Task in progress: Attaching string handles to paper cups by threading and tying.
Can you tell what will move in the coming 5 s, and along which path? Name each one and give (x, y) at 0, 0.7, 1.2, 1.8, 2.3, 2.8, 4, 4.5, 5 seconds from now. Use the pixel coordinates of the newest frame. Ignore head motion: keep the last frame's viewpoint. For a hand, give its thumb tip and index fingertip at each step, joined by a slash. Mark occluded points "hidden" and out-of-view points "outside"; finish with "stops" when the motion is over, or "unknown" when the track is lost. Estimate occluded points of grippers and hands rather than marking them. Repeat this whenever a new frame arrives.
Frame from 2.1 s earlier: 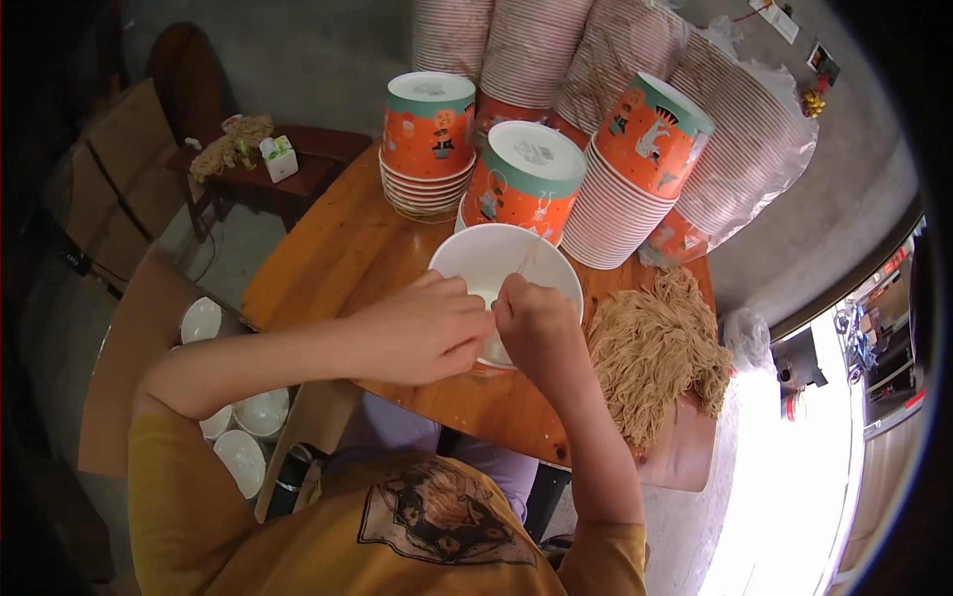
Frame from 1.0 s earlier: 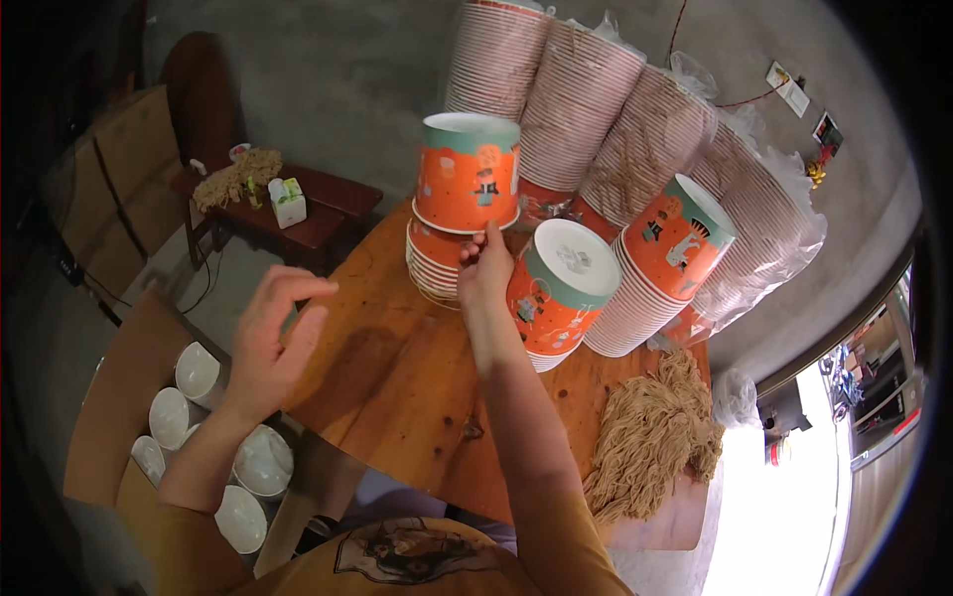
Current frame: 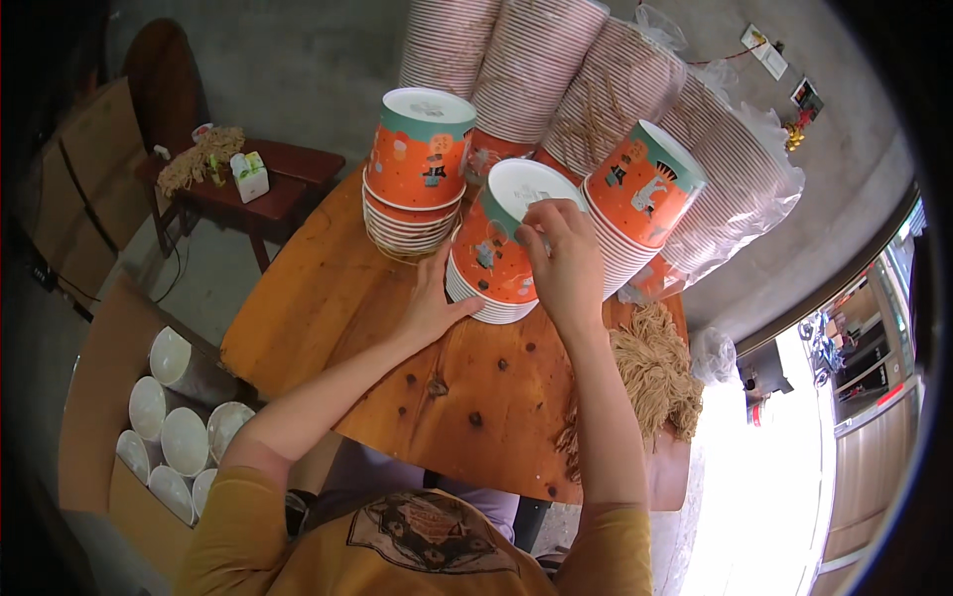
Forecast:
orange and teal paper cup: (508, 235) (593, 182) (616, 339) (526, 351) (534, 357) (534, 357) (532, 358) (529, 355) (524, 352)
piece of tan string: hidden hidden hidden (617, 449) (522, 461) (516, 453) (541, 425) (539, 427) (548, 409)
left hand: (482, 306)/(445, 239) (505, 276)/(474, 214) (561, 393)/(584, 375) (496, 422)/(525, 409) (508, 471)/(516, 452) (503, 453)/(507, 447) (521, 426)/(532, 410) (535, 409)/(542, 400) (548, 395)/(542, 389)
right hand: (528, 230)/(535, 222) (642, 207)/(655, 199) (639, 422)/(636, 415) (612, 448)/(615, 442) (534, 461)/(542, 454) (513, 463)/(522, 453) (531, 422)/(547, 430) (530, 418)/(548, 424) (550, 415)/(563, 406)

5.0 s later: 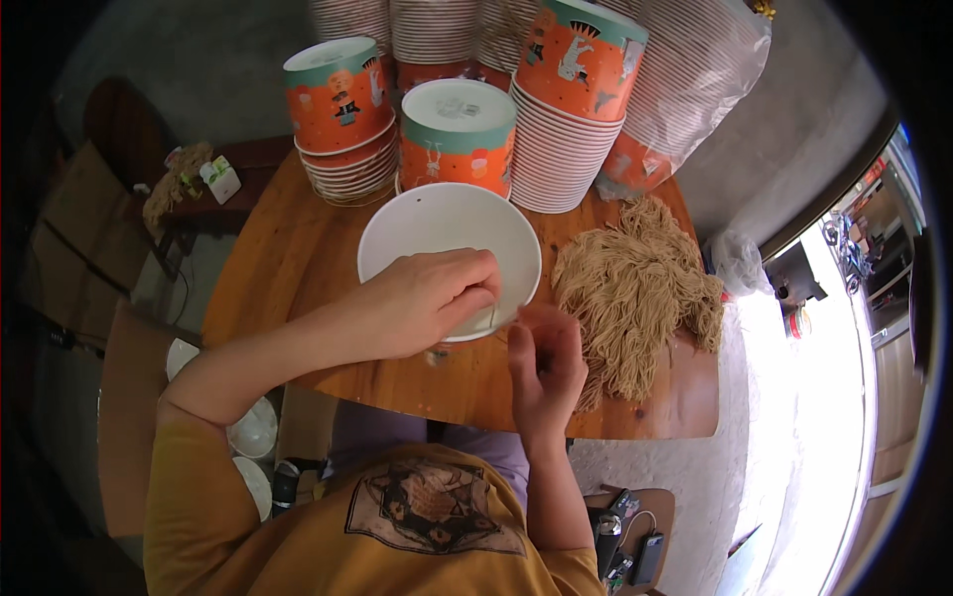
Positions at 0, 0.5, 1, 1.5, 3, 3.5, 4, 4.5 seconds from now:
orange and teal paper cup: (448, 256) (420, 273) (409, 269) (380, 272) (419, 272) stops
piece of tan string: (499, 320) (488, 298) (485, 306) (448, 323) (506, 357) (499, 355) (498, 346) (488, 330)
left hand: (488, 302)/(482, 296) (488, 323)/(500, 297) (485, 288)/(496, 291) (459, 306)/(468, 305) (479, 328)/(489, 305) (480, 326)/(489, 297) (479, 333)/(474, 318) (477, 330)/(471, 315)
right hand: (506, 328)/(523, 316) (497, 298)/(493, 302) (505, 303)/(496, 293) (444, 273)/(431, 269) (541, 303)/(539, 285) (495, 325)/(507, 319) (500, 326)/(508, 322) (493, 341)/(503, 334)

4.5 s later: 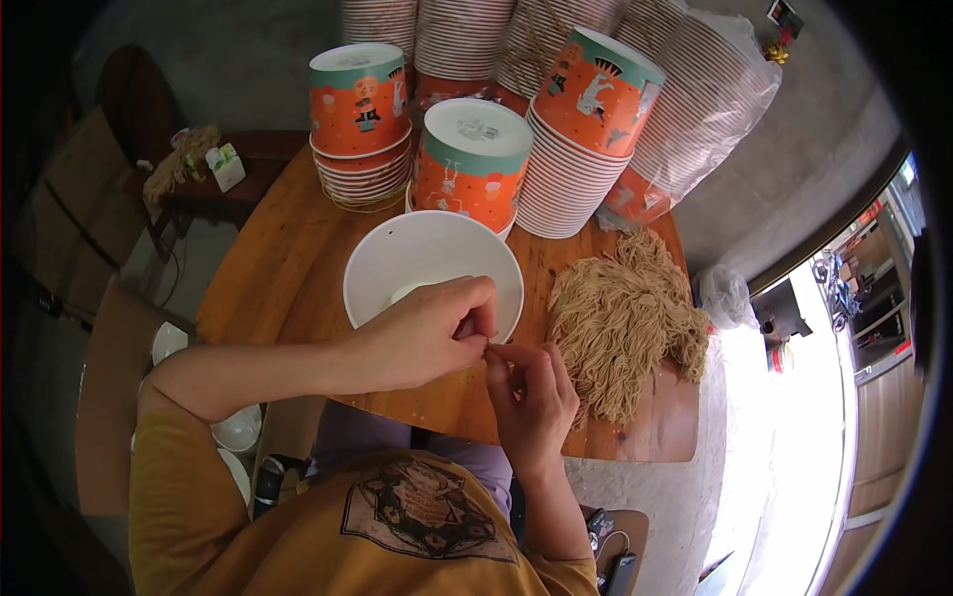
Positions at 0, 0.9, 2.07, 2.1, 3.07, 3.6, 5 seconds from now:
orange and teal paper cup: (433, 286) (438, 287) (439, 286) (440, 286) (433, 285) (433, 284) (494, 339)
piece of tan string: (490, 347) (505, 338) (506, 369) (507, 370) (503, 369) (503, 368) (445, 352)
left hand: (481, 346)/(476, 331) (499, 342)/(504, 308) (498, 339)/(505, 299) (497, 340)/(505, 300) (481, 345)/(479, 329) (483, 336)/(474, 329) (400, 359)/(415, 350)
right hand: (493, 357)/(504, 352) (514, 346)/(523, 336) (510, 341)/(513, 341) (511, 341)/(514, 340) (513, 342)/(509, 340) (516, 350)/(515, 346) (474, 328)/(484, 321)

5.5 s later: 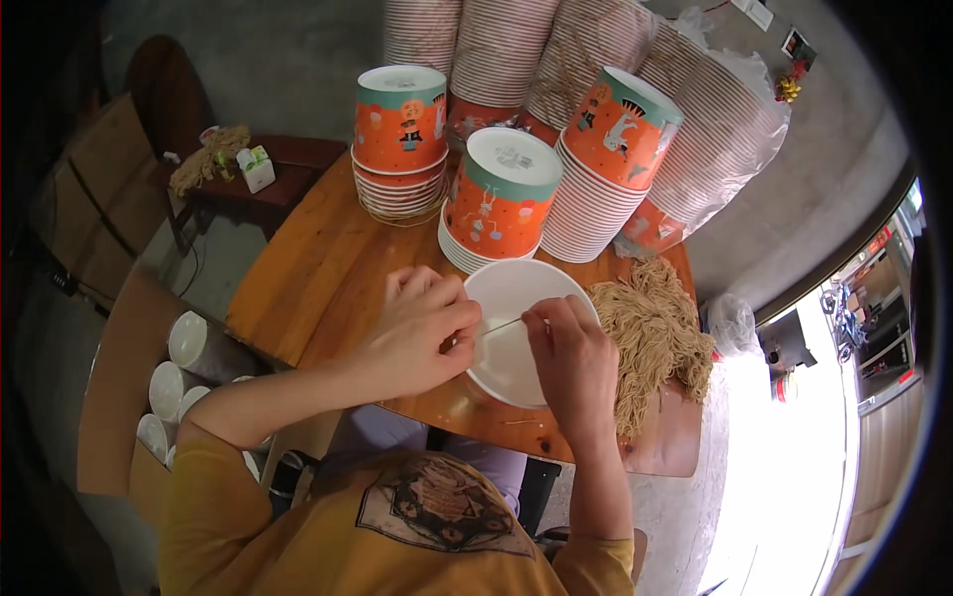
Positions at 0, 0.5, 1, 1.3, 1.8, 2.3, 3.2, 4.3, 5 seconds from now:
orange and teal paper cup: (526, 331) (521, 322) (486, 312) (476, 301) (476, 301) (476, 301) (474, 300) (480, 298) (483, 302)
piece of tan string: (502, 326) (503, 322) (522, 283) (543, 295) (563, 314) (550, 311) (542, 308) (488, 283) (482, 281)
left hand: (464, 341)/(460, 334) (446, 357)/(462, 346) (400, 310)/(415, 300) (479, 353)/(505, 288) (483, 399)/(505, 345) (512, 400)/(532, 361) (500, 371)/(515, 340) (521, 333)/(533, 313) (539, 347)/(539, 350)
right hand: (531, 318)/(540, 324) (532, 315)/(540, 318) (630, 293)/(613, 293) (619, 292)/(599, 282) (602, 331)/(595, 312) (520, 402)/(521, 388) (520, 368)/(535, 367) (524, 346)/(530, 344) (560, 349)/(558, 340)

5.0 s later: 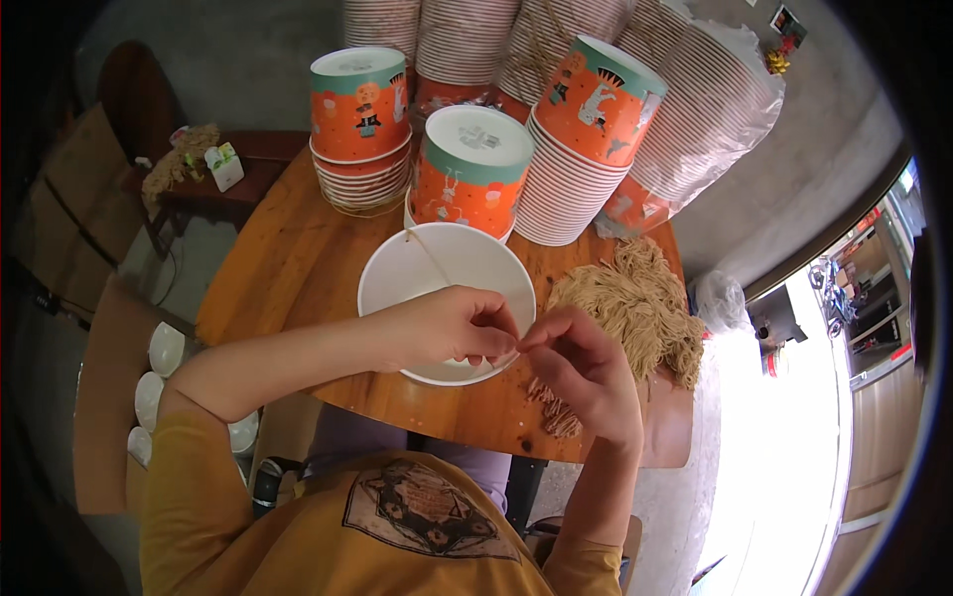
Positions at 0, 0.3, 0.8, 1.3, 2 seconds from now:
piece of tan string: (444, 276) (483, 290) (443, 279) (483, 328) (484, 320)
right hand: (531, 350)/(529, 339) (537, 325)/(542, 313) (506, 368)/(527, 367) (498, 376)/(504, 353) (514, 367)/(527, 353)

